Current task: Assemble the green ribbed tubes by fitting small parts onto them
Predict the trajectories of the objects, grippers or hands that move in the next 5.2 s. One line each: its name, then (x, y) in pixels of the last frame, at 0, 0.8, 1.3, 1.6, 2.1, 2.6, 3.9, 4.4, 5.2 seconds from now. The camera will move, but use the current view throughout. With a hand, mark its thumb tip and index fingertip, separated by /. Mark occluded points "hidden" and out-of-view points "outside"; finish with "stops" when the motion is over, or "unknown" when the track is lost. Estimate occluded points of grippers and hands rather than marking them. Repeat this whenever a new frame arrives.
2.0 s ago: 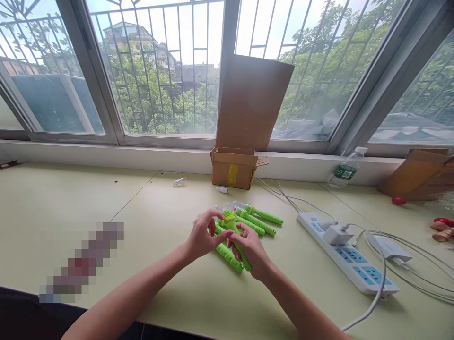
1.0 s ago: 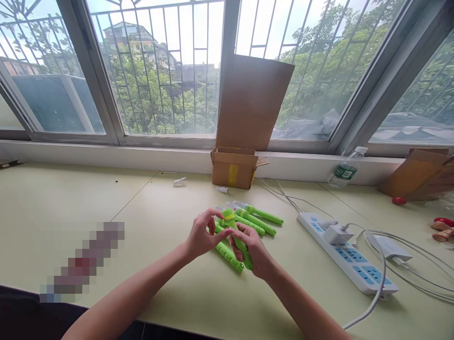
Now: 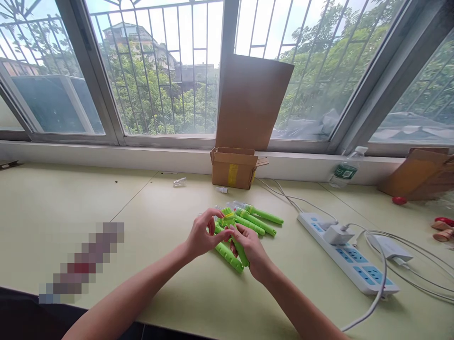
left hand: (231, 232)/(222, 221) (231, 234)/(223, 222) (217, 215)/(212, 212) (202, 203)/(202, 205) (206, 206)/(198, 201) (200, 201)/(191, 199) (194, 200)/(188, 196) (197, 201)/(189, 197) (198, 201)/(195, 202)
right hand: (229, 226)/(229, 236) (231, 227)/(232, 236) (237, 224)/(228, 226) (235, 226)/(224, 226) (237, 226)/(225, 227) (235, 227)/(225, 228) stops

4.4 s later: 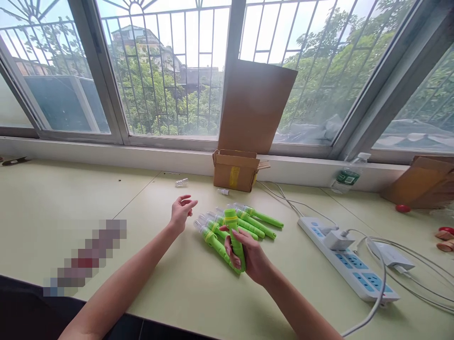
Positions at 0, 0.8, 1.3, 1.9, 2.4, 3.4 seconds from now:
green ribbed tube with yellow ring: (236, 241) (236, 239) (236, 239) (236, 239) (236, 239) (240, 233)
small clear plastic nozzle cap: (223, 192) (223, 192) (223, 192) (223, 192) (223, 192) (206, 195)
left hand: (198, 201)/(191, 197) (199, 201)/(196, 203) (198, 200)/(195, 202) (197, 198)/(194, 200) (213, 193)/(211, 188) (205, 192)/(205, 193)

